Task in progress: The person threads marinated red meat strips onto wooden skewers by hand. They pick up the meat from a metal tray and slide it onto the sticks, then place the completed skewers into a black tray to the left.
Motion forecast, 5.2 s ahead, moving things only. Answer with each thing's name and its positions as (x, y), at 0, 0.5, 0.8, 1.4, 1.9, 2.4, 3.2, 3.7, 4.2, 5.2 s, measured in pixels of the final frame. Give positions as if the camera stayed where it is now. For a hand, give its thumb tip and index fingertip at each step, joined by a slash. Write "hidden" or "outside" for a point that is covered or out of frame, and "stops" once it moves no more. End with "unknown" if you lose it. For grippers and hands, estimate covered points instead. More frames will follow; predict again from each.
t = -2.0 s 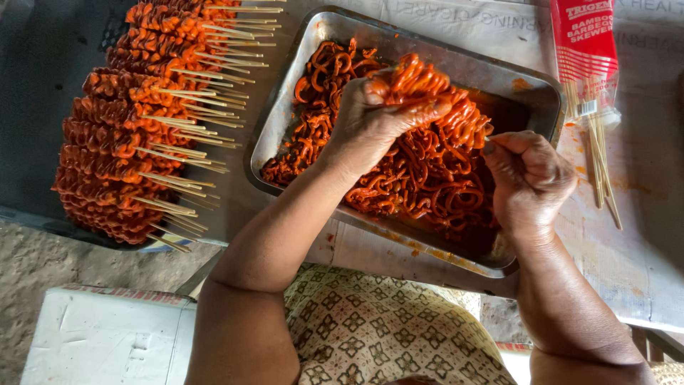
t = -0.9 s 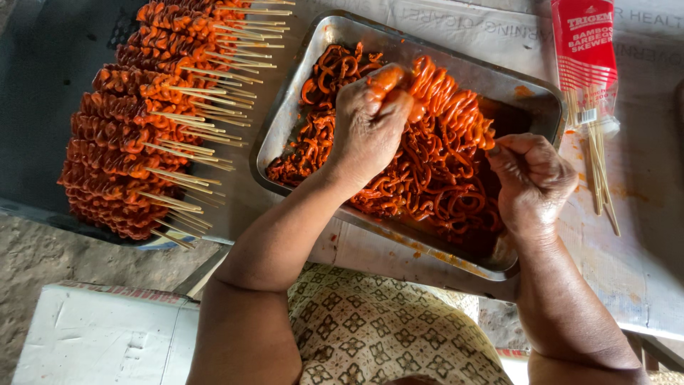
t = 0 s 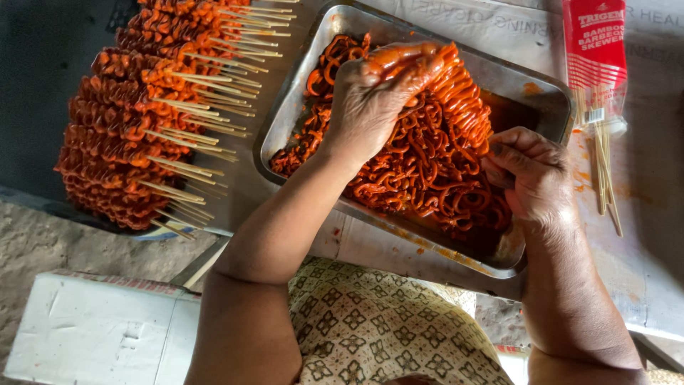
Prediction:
skewer loaded with red meat: (460, 98) (510, 133) (453, 154) (267, 123) (198, 139) (111, 184) hidden hidden hidden hidden
bamboo skewer: hidden hidden hidden hidden hidden hidden (483, 127) (504, 122) (619, 216) (488, 87)
red marinated meat strip: hidden hidden hidden hidden hidden hidden hidden hidden (403, 123) (413, 73)
left hand: (422, 69)/(430, 52) (494, 112)/(499, 89) (434, 185)/(437, 114) (102, 137)/(101, 124) (161, 157)/(164, 121) (139, 232)/(119, 181) (118, 233)/(71, 192) (316, 200)/(302, 149) (403, 131)/(398, 117) (417, 51)/(417, 48)
right hand: (497, 148)/(494, 145) (532, 199)/(537, 198) (519, 216)/(524, 208) (354, 160)/(350, 154) (276, 144)/(269, 141) (171, 168)/(171, 166) (478, 137)/(500, 142) (529, 129)/(526, 132) (628, 249)/(621, 252) (506, 127)/(507, 123)

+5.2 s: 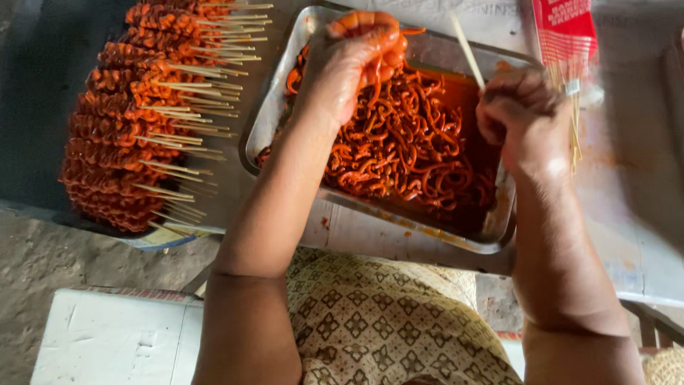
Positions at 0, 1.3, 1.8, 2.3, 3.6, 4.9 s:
bamboo skewer: (469, 58) (438, 83) stops
red marinated meat strip: (389, 51) (398, 62) (396, 56) (397, 62) (399, 45) (406, 55)
left hand: (390, 28)/(390, 24) (394, 44)/(401, 36) (385, 38)/(393, 32) (392, 40)/(405, 46) (394, 49)/(399, 26) (403, 71)/(402, 41)
right hand: (493, 99)/(493, 94) (465, 112)/(466, 109) (464, 112)/(464, 109) (461, 115)/(463, 110) (465, 113)/(465, 111) (461, 116)/(459, 114)

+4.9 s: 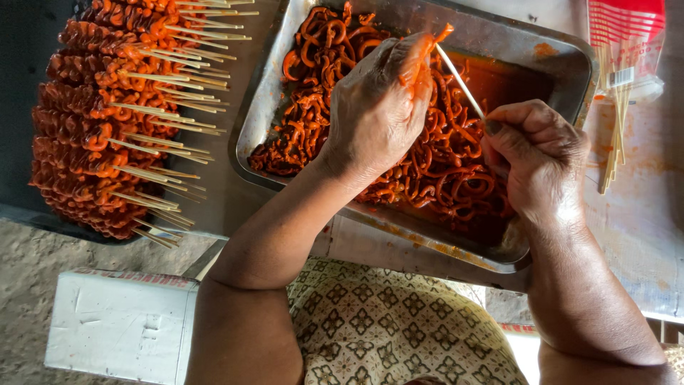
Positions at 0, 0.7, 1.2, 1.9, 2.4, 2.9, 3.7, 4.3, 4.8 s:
bamboo skewer: (462, 86) (493, 63) (467, 88) (462, 85) (479, 81) (470, 91) (472, 69) (479, 82) (484, 83)
red marinated meat strip: (430, 51) (455, 59) (442, 59) (458, 72) (461, 72) (448, 69) (457, 53) (453, 66) (453, 67)
left hand: (425, 70)/(426, 35) (425, 61)/(441, 55) (410, 45)/(419, 32) (439, 65)/(449, 59) (419, 58)/(427, 53) (413, 51)/(423, 40) (422, 58)/(433, 45) (412, 47)/(421, 38) (410, 52)/(420, 38)
right hand: (492, 125)/(491, 124) (517, 109)/(520, 115) (500, 120)/(509, 118) (490, 123)/(501, 118) (505, 114)/(519, 115) (498, 120)/(513, 122) (495, 115)/(501, 114) (527, 103)/(529, 107) (531, 106)/(538, 112)

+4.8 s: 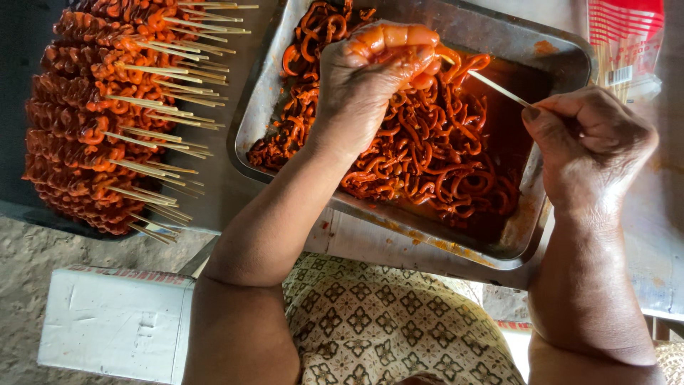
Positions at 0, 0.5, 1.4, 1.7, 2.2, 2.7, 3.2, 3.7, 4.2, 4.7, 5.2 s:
bamboo skewer: (488, 82) (470, 77) (471, 79) (469, 83) (470, 74) (466, 72) (499, 78) (605, 72) (595, 45) (587, 42) (557, 38)
red marinated meat strip: (460, 66) (453, 51) (458, 59) (462, 61) (481, 67) (448, 47) (511, 96) (600, 68) (594, 66) (584, 60) (564, 66)
red marinated meat strip: hidden hidden hidden hidden hidden hidden hidden hidden (409, 50) (364, 63) (390, 63)
left hand: (418, 50)/(428, 36) (442, 58)/(447, 44) (423, 45)/(442, 34) (425, 51)/(448, 44) (447, 67)/(472, 50) (419, 52)/(432, 39) (498, 130)/(497, 111) (426, 124)/(431, 126) (410, 16)/(411, 24) (347, 80)/(362, 70) (384, 78)/(394, 72)
right hand: (535, 106)/(542, 113) (503, 117)/(510, 117) (500, 115)/(506, 121) (497, 118)/(503, 122) (503, 118)/(507, 121) (509, 121)/(509, 119) (532, 117)/(533, 114) (603, 87)/(609, 98) (597, 89)/(599, 102) (591, 82)/(593, 99) (568, 90)/(565, 106)

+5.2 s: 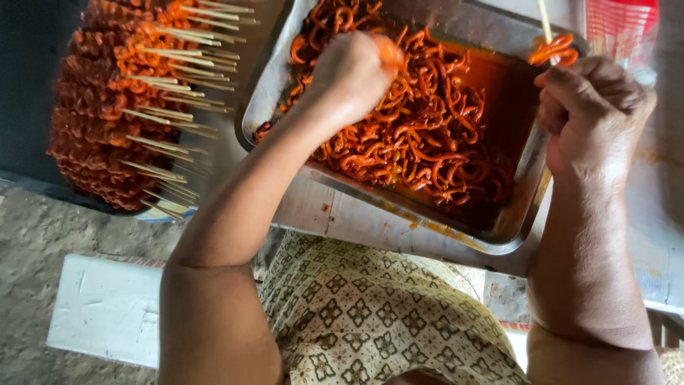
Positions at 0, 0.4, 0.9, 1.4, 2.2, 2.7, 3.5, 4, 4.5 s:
bamboo skewer: (546, 24) (473, 21) (454, 39) (454, 45) (463, 29) (458, 52) (475, 27) (464, 45) (465, 49)
red marinated meat strip: (553, 50) (507, 70) (495, 77) (494, 81) (502, 75) (504, 78) (513, 74) (510, 83) (510, 85)
red marinated meat strip: (390, 53) (385, 20) (391, 13) (388, 19) (428, 15) (419, 6) (412, 18) outside (408, 0)
left hand: (385, 69)/(394, 63) outside outside outside (406, 25)/(415, 8) (393, 14)/(402, 4) (394, 16)/outside (386, 1)/outside (384, 4)/outside
right hand: (558, 74)/(554, 90) (518, 86)/(518, 94) (503, 92)/(507, 92) (505, 97)/(508, 94) (516, 87)/(513, 92) (515, 87)/(523, 84) (527, 92)/(526, 90) (526, 90)/(528, 93) (522, 99)/(520, 102)

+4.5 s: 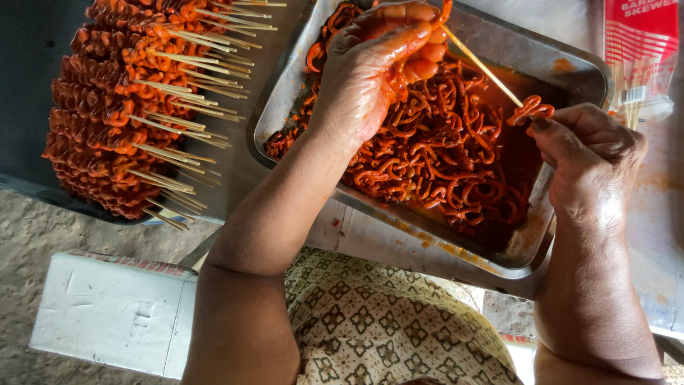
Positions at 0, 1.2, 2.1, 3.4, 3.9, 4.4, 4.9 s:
bamboo skewer: (486, 71) (495, 62) (486, 76) (505, 51) (501, 66) (502, 74) (482, 84)
red marinated meat strip: (530, 110) (534, 104) (527, 110) (534, 100) (544, 100) (536, 104) (519, 113)
red marinated meat strip: (438, 24) (448, 40) (438, 42) (479, 16) (470, 56) (472, 44) (458, 37)
left hand: (414, 26)/(423, 17) (428, 49)/(434, 40) (420, 32)/(428, 18) (433, 45)/(441, 31) (422, 39)/(432, 19) (438, 72)/(447, 16) (442, 54)/(446, 20)
right hand: (542, 126)/(540, 129) (548, 122)/(546, 131) (546, 118)/(547, 117) (553, 115)/(555, 118) (559, 114)/(566, 117) (554, 117)/(553, 119) (537, 124)/(536, 124)

